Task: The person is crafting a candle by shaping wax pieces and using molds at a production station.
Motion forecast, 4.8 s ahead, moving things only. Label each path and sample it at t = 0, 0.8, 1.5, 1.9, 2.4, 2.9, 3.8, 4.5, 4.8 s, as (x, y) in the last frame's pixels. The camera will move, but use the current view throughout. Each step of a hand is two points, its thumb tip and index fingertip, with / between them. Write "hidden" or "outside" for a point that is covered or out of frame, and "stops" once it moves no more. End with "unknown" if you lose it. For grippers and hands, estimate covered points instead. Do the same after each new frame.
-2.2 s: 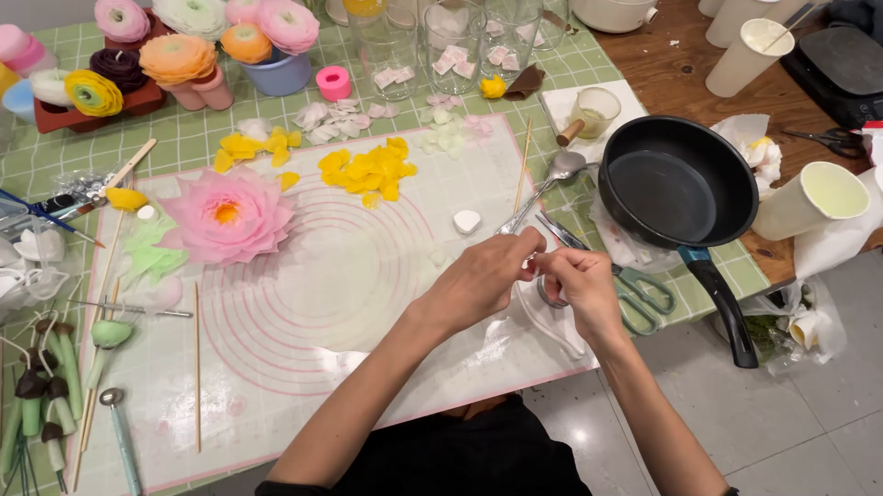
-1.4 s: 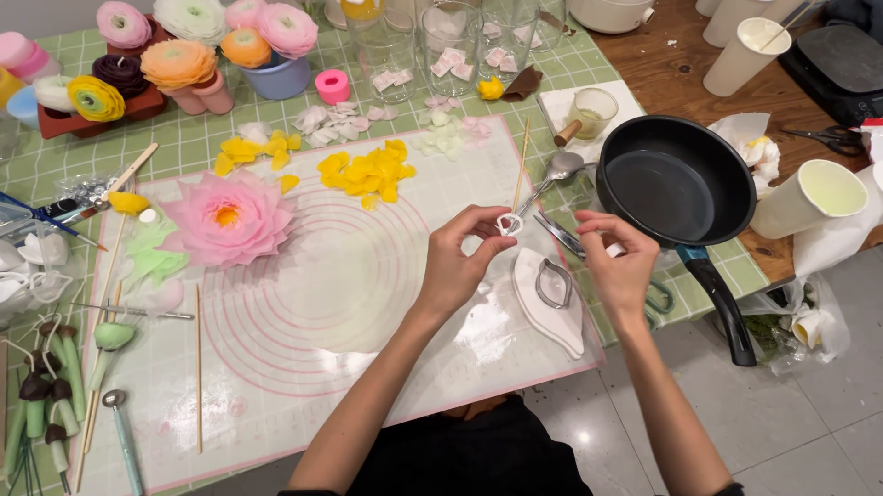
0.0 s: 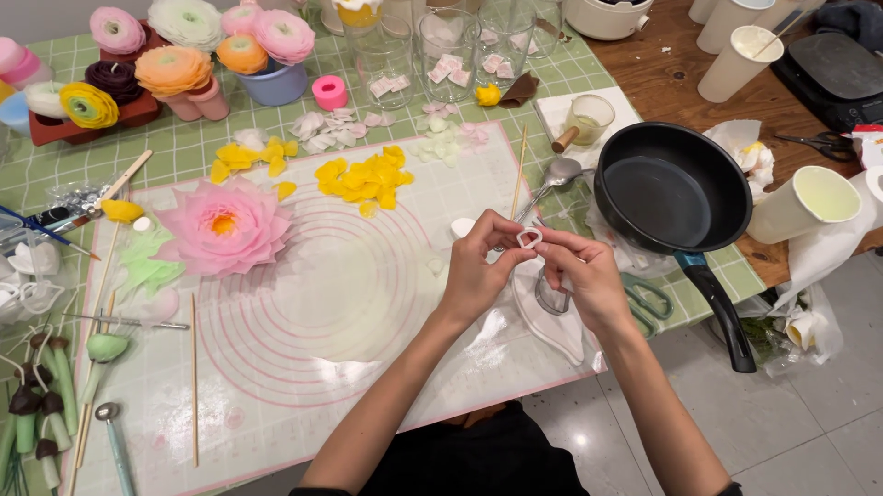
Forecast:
small white petal cutter ring: (530, 238) (526, 257) (534, 242) (533, 245) (540, 240) (535, 235) (530, 258) (502, 221) (488, 220)
left hand: (531, 250)/(517, 234) (521, 269)/(523, 251) (533, 256)/(528, 227) (527, 256)/(532, 245) (537, 251)/(531, 222) (526, 242)/(534, 225) (522, 259)/(533, 245) (494, 226)/(509, 204) (486, 227)/(499, 205)
right hand: (543, 247)/(530, 234) (545, 256)/(532, 262) (549, 244)/(537, 246) (547, 248)/(533, 240) (556, 239)/(542, 241) (550, 247)/(538, 241) (542, 251)/(529, 261) (572, 235)/(578, 232) (583, 242)/(592, 214)

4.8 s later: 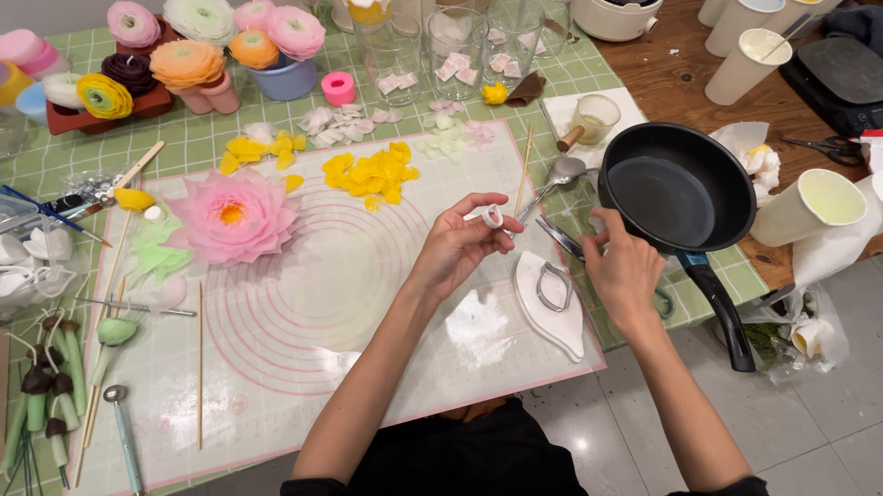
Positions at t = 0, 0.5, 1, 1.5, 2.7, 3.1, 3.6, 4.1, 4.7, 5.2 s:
small white petal cutter ring: (493, 215) (501, 212) (515, 219) (511, 221) (520, 229) (511, 217) (516, 215) (539, 227) stops
small white petal mold: hidden hidden (570, 238) (563, 239) hidden (615, 244) (606, 248) (595, 253) hidden hidden
left hand: (490, 221)/(504, 201) (496, 217)/(510, 206) (507, 221)/(519, 217) (503, 221)/(514, 219) (511, 225)/(520, 219) (505, 220)/(525, 213) (506, 213)/(531, 221) (533, 227)/(546, 250) (531, 225)/(531, 219) (531, 226)/(531, 218)
right hand: (586, 239)/(596, 212) (577, 236)/(604, 178) (532, 231)/(517, 220) (526, 233)/(514, 228) (533, 218)/(524, 232) (590, 225)/(582, 219) (597, 260)/(600, 234) (548, 244)/(544, 226) (562, 235)/(546, 231) (550, 241)/(541, 236)

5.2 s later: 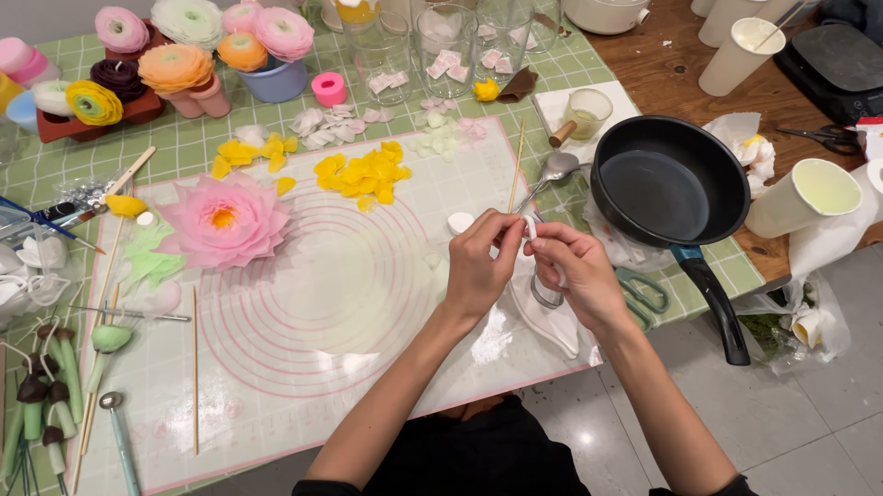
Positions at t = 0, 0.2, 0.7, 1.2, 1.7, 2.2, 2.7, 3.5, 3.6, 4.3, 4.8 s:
small white petal cutter ring: (530, 229) (529, 230) (530, 236) (520, 227) (503, 227) (513, 222) (379, 221) (347, 275) (333, 285) (292, 294) (323, 275)
small white petal mold: hidden hidden hidden hidden (611, 246) (608, 255) (622, 264) (593, 257) (551, 265) (409, 279) hidden
left hand: (520, 227)/(520, 220) (520, 229)/(520, 222) (522, 233)/(523, 226) (511, 228)/(510, 224) (506, 227)/(525, 231) (511, 225)/(528, 234) (372, 217)/(371, 217) (340, 271)/(342, 268) (325, 281)/(328, 279) (282, 290)/(279, 288) (316, 270)/(314, 268)
right hand: (541, 242)/(532, 237) (540, 244)/(534, 239) (543, 239)/(540, 249) (560, 215)/(538, 215) (571, 232)/(578, 229) (591, 240)/(588, 236) (591, 255)/(601, 247) (563, 242)/(559, 230) (516, 251)/(517, 227) (379, 283)/(369, 262) (333, 290)/(326, 264)

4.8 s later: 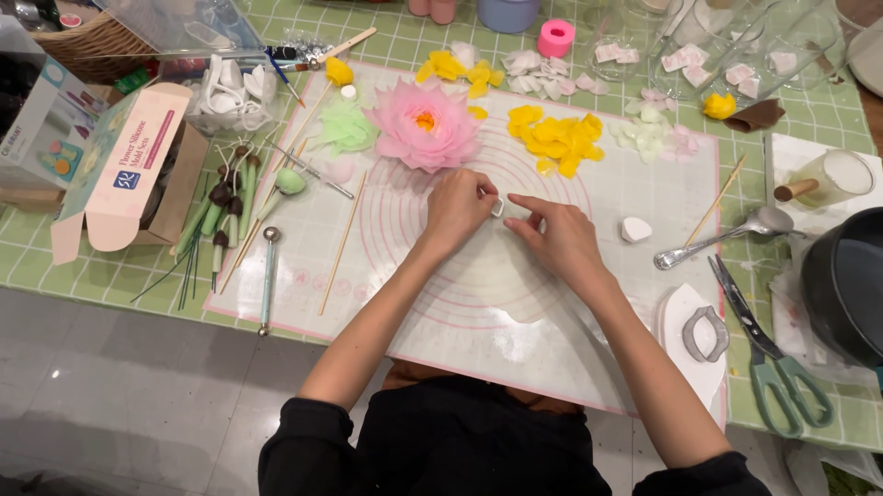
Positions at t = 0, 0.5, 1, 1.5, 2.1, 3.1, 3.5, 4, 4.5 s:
small white petal cutter ring: (495, 207) (495, 207) (493, 205) (493, 201) (495, 208) (497, 208) (495, 185) (579, 251) (576, 255)
left hand: (493, 199)/(491, 196) (482, 209)/(486, 194) (483, 207)/(482, 213) (482, 202)/(476, 219) (484, 210)/(484, 198) (492, 218)/(496, 210) (489, 187)/(493, 167) (570, 247)/(576, 239) (572, 251)/(577, 244)
right hand: (507, 226)/(510, 199) (501, 219)/(504, 202) (498, 216)/(500, 208) (498, 212)/(506, 215) (527, 206)/(509, 193) (527, 200)/(500, 195) (515, 226)/(513, 171) (587, 262)/(582, 233) (587, 271)/(584, 237)

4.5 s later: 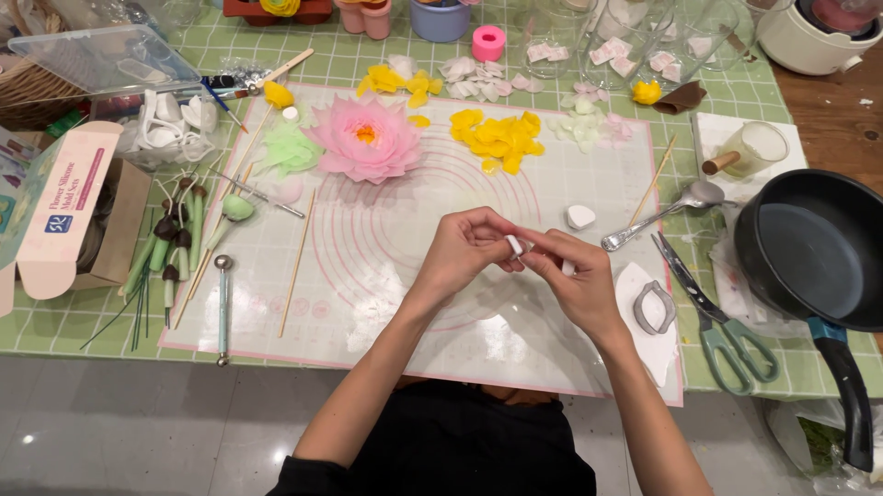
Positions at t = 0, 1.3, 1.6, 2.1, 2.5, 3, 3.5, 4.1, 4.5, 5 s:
small white petal cutter ring: (515, 245) (512, 235) (527, 246) (552, 257) (557, 256) (562, 257) (563, 258) (563, 259) (565, 256) (577, 221)
small white petal mold: (568, 266) (571, 264) (555, 262) (561, 259) (561, 260) (563, 261) (562, 261) (563, 263) (565, 266) (610, 259)
left hand: (511, 242)/(515, 235) (513, 234)/(518, 219) (526, 244)/(535, 228) (543, 259)/(563, 235) (548, 249)/(567, 223) (553, 256)/(574, 227) (550, 247)/(573, 219) (550, 249)/(564, 245) (553, 246)/(567, 245) (571, 222)/(586, 197)
right hand: (525, 259)/(517, 228) (607, 235)/(562, 216) (576, 254)/(557, 231) (576, 253)/(553, 236) (578, 254)/(550, 241) (580, 257)/(552, 241) (578, 257)/(555, 241) (580, 257)/(557, 241) (585, 259)/(562, 247) (635, 263)/(610, 245)

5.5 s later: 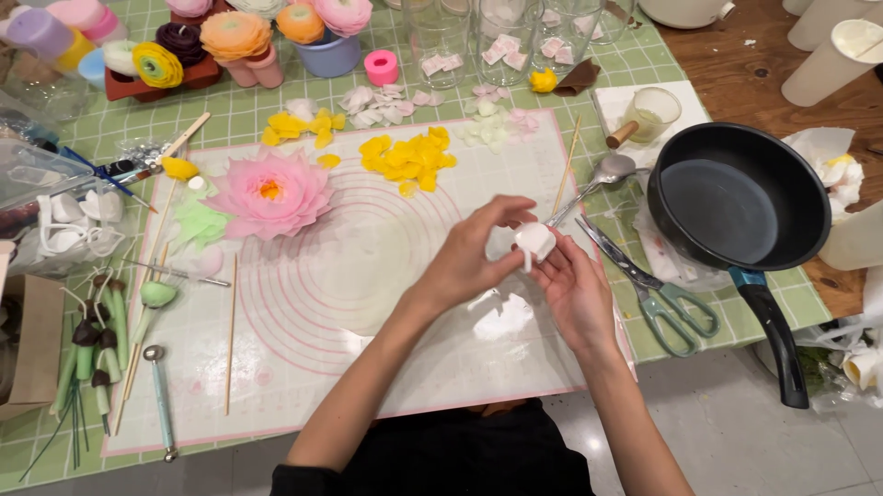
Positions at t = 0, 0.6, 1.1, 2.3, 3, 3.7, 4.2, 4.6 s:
small white petal cutter ring: (526, 255) (512, 252) (504, 248) (451, 176) (502, 165) (433, 176) (387, 183) (309, 253)
small white petal mold: (537, 241) (531, 248) (517, 242) (480, 177) (514, 170) (526, 177) (527, 197) (532, 207)
left hand: (523, 257)/(529, 204) (517, 255)/(519, 215) (502, 251)/(508, 230) (446, 178)/(448, 164) (499, 162)/(501, 148) (486, 132)/(485, 111) (379, 182)/(377, 176) (306, 256)/(310, 244)
right hand: (574, 242)/(544, 230) (541, 245)/(529, 226) (520, 241)/(513, 226) (494, 178)/(478, 168) (530, 170)/(510, 159) (545, 176)/(542, 160) (561, 186)/(543, 190) (538, 182)/(531, 163)

